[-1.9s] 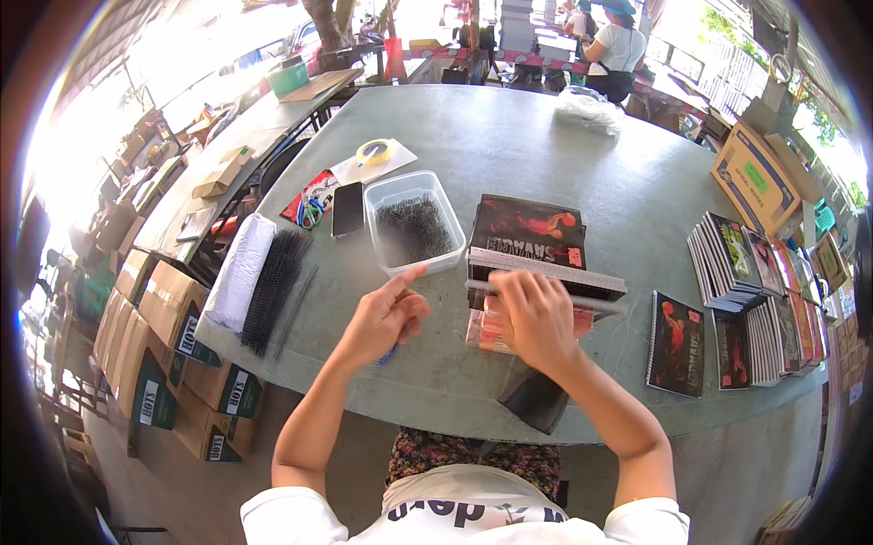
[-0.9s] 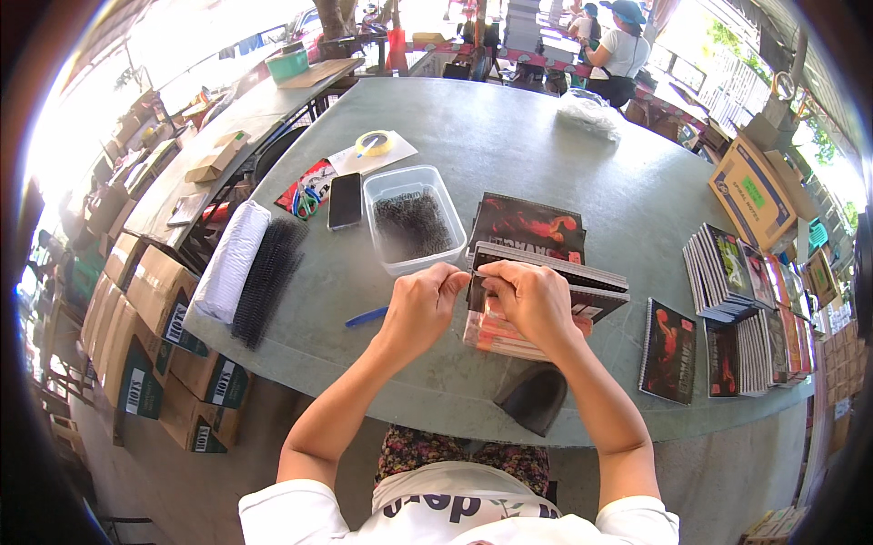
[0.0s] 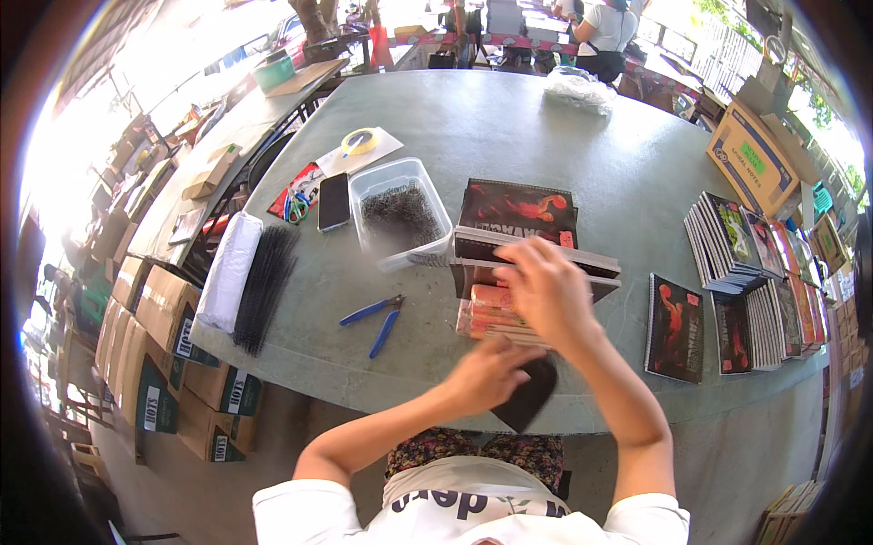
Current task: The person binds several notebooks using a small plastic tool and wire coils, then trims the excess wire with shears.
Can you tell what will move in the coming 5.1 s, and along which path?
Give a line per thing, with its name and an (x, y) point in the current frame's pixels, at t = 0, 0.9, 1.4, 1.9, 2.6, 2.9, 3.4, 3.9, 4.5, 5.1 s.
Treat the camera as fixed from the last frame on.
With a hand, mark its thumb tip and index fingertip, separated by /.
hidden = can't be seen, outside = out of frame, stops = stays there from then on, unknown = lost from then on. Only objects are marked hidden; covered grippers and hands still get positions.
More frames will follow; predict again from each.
black rubber pad tool: (527, 392) (449, 254) (481, 252) (505, 238) (535, 276) (563, 253) (547, 369) (538, 372) stops
blue-handled wire shears: (382, 316) (382, 316) (382, 316) (382, 316) (382, 316) (382, 316) (382, 316) (382, 316) (393, 312) (421, 269)
black Savage notebook: (535, 279) (538, 269) (544, 274) (544, 276) (565, 275) (580, 273) (516, 279) (511, 273) (532, 273) (530, 271)
black wire coil: (457, 262) (490, 253) (527, 263) (544, 265) (566, 268) (586, 267) (507, 268) (503, 255) (539, 256) (538, 253)
left hand: (519, 381)/(531, 355) (423, 251)/(429, 231) (468, 242)/(469, 221) (476, 218)/(467, 183) (533, 273)/(547, 256) (542, 223)/(551, 203) (541, 333)/(563, 312) (587, 281)/(591, 275) (385, 332)/(379, 309) (433, 279)/(420, 273)
right hand: (501, 270)/(504, 257) (527, 257)/(530, 256) (554, 276)/(558, 268) (580, 268)/(569, 264) (578, 267)/(565, 264) (599, 259)/(566, 262) (565, 279)/(559, 268) (576, 289)/(572, 280) (446, 250)/(447, 238) (452, 253)/(442, 239)

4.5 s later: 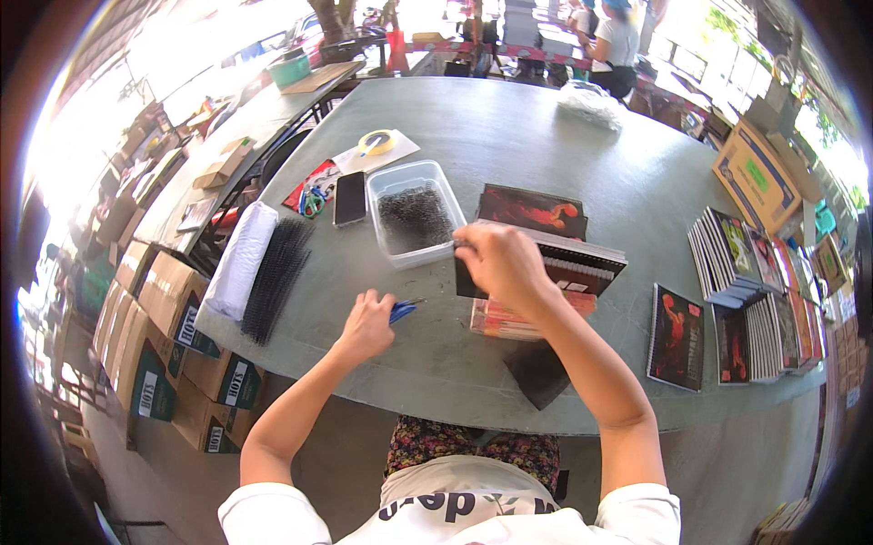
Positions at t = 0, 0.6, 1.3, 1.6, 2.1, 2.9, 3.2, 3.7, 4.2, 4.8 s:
blue-handled wire shears: (401, 311) (432, 267) (426, 306) (422, 331) (411, 347) stops
black Savage notebook: (539, 275) (539, 273) (546, 271) (585, 255) (675, 351) (678, 339) stops
black Savage notebook: hidden hidden hidden hidden (543, 277) (543, 277) (543, 277) (541, 300) (542, 277) (551, 275)
black wire coil: (546, 260) (548, 257) (555, 254) (621, 230) (699, 348) (655, 333) stops
black wire coil: hidden hidden hidden hidden hidden (271, 281) (273, 261) (372, 292) (415, 280) (461, 277)
left hand: (391, 331)/(386, 308) (444, 279)/(431, 273) (435, 326)/(431, 304) (423, 343)/(408, 314) (358, 328)/(346, 299) (268, 285)/(265, 283) (276, 257)/(276, 249) (386, 274)/(390, 274) (436, 259)/(432, 257) (459, 289)/(465, 261)
right hand: (458, 251)/(459, 239) (463, 255)/(454, 241) (467, 262)/(445, 223) (645, 277)/(652, 268) (698, 359)/(703, 355) (691, 537)/(689, 524) outside (508, 325)/(502, 305) (497, 270)/(497, 251) (493, 274)/(499, 258)

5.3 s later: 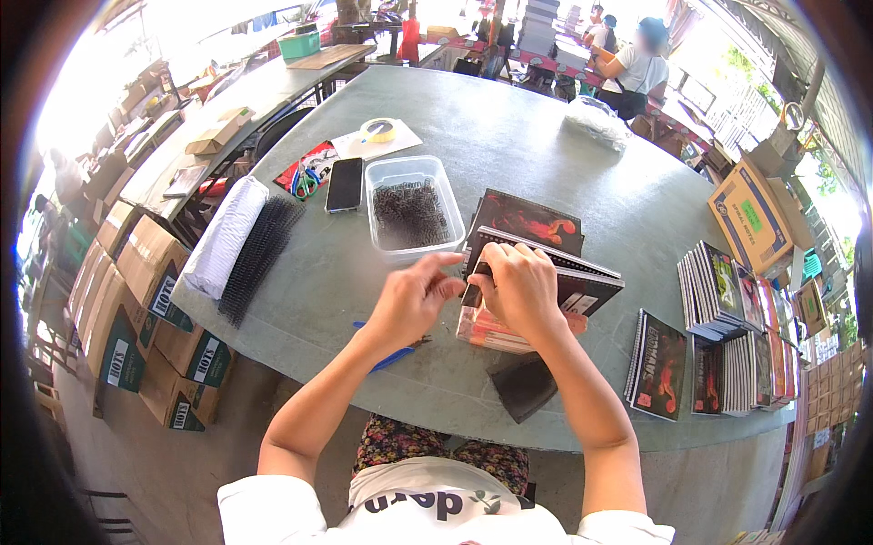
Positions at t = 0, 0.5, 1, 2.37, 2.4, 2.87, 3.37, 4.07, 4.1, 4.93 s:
black rubber pad tool: (524, 386) (524, 386) (524, 386) (458, 294) (467, 305) (481, 276) (429, 251) (488, 333) (488, 333) (449, 365)
black Savage notebook: (546, 286) (544, 289) (542, 282) (524, 280) (514, 278) (527, 282) (524, 286) (516, 281) (516, 282) (520, 288)
black wire coil: (456, 274) (468, 265) (440, 257) (484, 260) (473, 257) (512, 267) (517, 263) (474, 258) (474, 257) (444, 261)
left hand: (453, 286)/(455, 260) (461, 262)/(458, 253) (413, 280)/(417, 272) (434, 287)/(454, 261) (443, 297)/(463, 272) (450, 260)/(458, 237) (382, 211)/(343, 173) (473, 306)/(489, 285) (476, 309)/(490, 285) (459, 303)/(458, 281)
right hand: (472, 279)/(487, 264) (477, 270)/(481, 264) (465, 261)/(470, 250) (521, 277)/(524, 271) (521, 274)/(524, 267) (529, 279)/(526, 274) (494, 270)/(502, 267) (505, 282)/(503, 264) (504, 282)/(502, 264) (484, 272)/(496, 263)

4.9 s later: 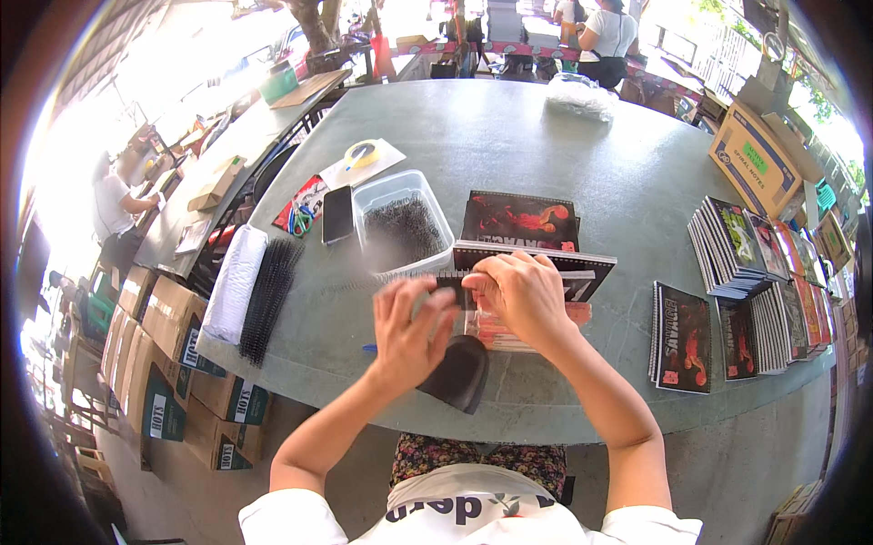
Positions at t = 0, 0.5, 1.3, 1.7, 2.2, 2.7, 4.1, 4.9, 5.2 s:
black rubber pad tool: (457, 373) (457, 373) (457, 373) (457, 373) (457, 373) (457, 373) (476, 327) (499, 320) (512, 318)
blue-handled wire shears: (371, 349) (371, 349) (415, 375) (365, 342) (440, 301) (443, 302) (387, 333) stops
black Savage notebook: (511, 287) (518, 283) (501, 276) (493, 275) (510, 284) (515, 279) (517, 287) (516, 282) (531, 286)
black wire coil: (430, 275) (468, 271) (411, 272) (411, 272) (454, 272) (461, 280) (489, 278) (507, 272) (534, 277)
left hand: (453, 313)/(446, 292) (454, 271)/(444, 260) (392, 382)/(393, 357) (353, 356)/(350, 345) (421, 317)/(410, 288) (433, 315)/(421, 287) (458, 314)/(469, 300) (490, 305)/(493, 290) (505, 300)/(507, 292)
right hand: (470, 279)/(482, 267) (481, 282)/(489, 273) (447, 281)/(453, 261) (436, 281)/(445, 265) (469, 278)/(475, 266) (477, 270)/(485, 252) (544, 286)/(543, 282) (544, 290)/(544, 286) (548, 282)/(546, 277)

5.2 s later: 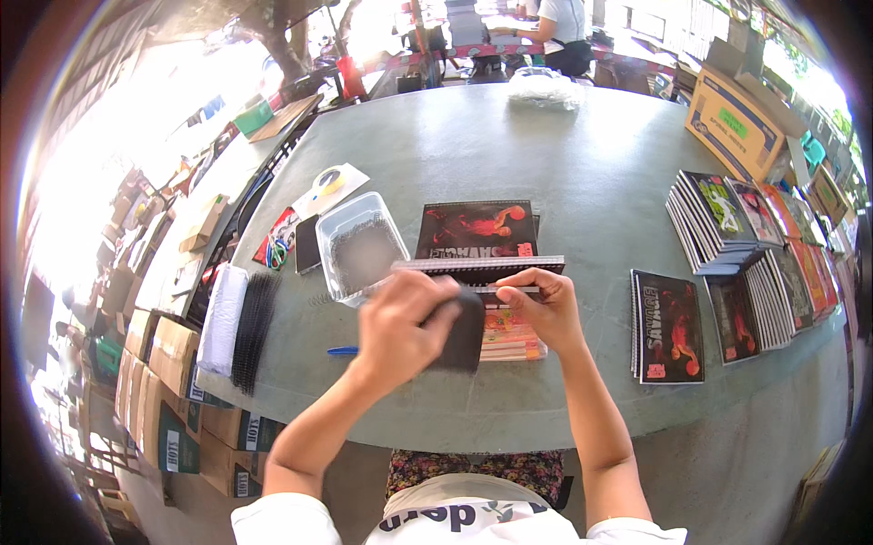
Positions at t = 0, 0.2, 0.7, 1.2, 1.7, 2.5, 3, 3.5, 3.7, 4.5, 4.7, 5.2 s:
black rubber pad tool: (460, 331) (469, 351) (499, 387) (493, 394) stops
blue-handled wire shears: (345, 352) (345, 352) (345, 352) (345, 352) (345, 352) (360, 324) (358, 300) (345, 309) (351, 310) (376, 392) stops
black Savage notebook: (480, 296) (461, 287) (441, 295) (452, 297) (459, 292) (461, 292) (470, 288) (475, 281) (476, 282) (464, 295) (645, 222) (670, 324)
black wire coil: (477, 287) (454, 274) (445, 283) (455, 287) (455, 277) (458, 279) (464, 270) (470, 263) (470, 264) (462, 280) (699, 196) (623, 336)
left hand: (451, 314)/(450, 306) (467, 325)/(472, 308) (502, 359)/(504, 341) (500, 296)/(497, 280) (533, 299)/(542, 285) (378, 329)/(391, 318) (380, 309)/(379, 305) (355, 294)/(394, 291) (362, 292)/(405, 297) (315, 332)/(319, 328) (315, 270)/(308, 249) (260, 383)/(252, 382)
right hand: (496, 289)/(496, 285) (512, 271)/(501, 274) (491, 293)/(492, 295) (511, 304)/(506, 288) (530, 301)/(530, 292) (388, 286)/(378, 269) (390, 274)/(398, 263) (395, 260)/(403, 252) (396, 263)/(404, 254) (491, 303)/(494, 287) (694, 237)/(707, 215) (603, 283)/(601, 281)

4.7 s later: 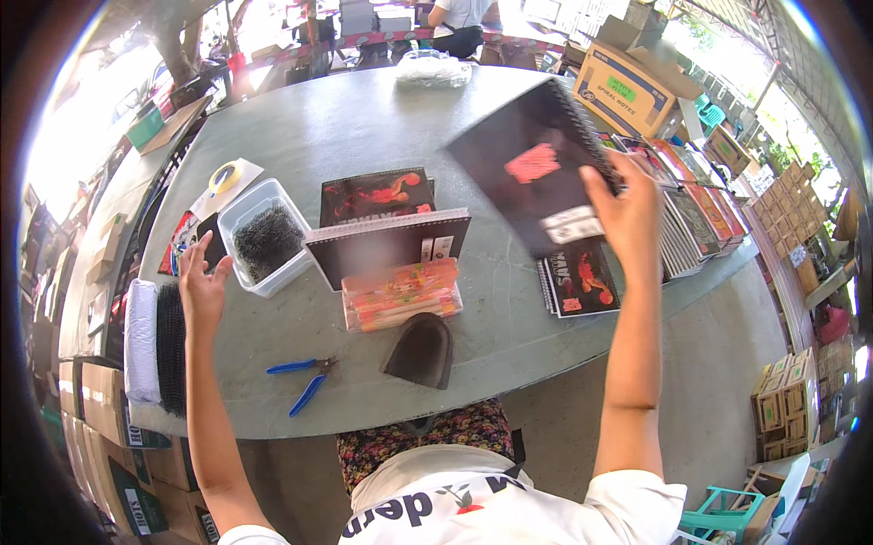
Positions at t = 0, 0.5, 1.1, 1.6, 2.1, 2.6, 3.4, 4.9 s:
black rubber pad tool: (420, 350) (420, 350) (420, 350) (420, 350) (420, 350) (420, 350) (420, 350) (344, 287)
black Savage notebook: (536, 166) (573, 265) stops
black Savage notebook: (389, 249) (389, 249) (389, 249) (376, 260) (386, 250) (372, 253) (365, 252) (390, 252)
black wire coil: (587, 134) (534, 272) stops
black wire coil: hidden hidden (164, 379) (167, 324) (297, 258) (303, 255) (294, 264) (371, 244)
left hand: (218, 266)/(209, 246) (187, 408)/(180, 409) (157, 387)/(155, 394) (151, 300)/(162, 283) (298, 267)/(295, 262) (300, 262)/(295, 260) (295, 259)/(292, 251) (337, 285)/(343, 262)
right hand: (586, 170)/(596, 151) (502, 229)/(500, 229) (302, 283)/(297, 221) (331, 260)/(340, 250) (312, 273)/(340, 249) (324, 258)/(317, 250) (307, 254)/(314, 239) (415, 246)/(417, 241)

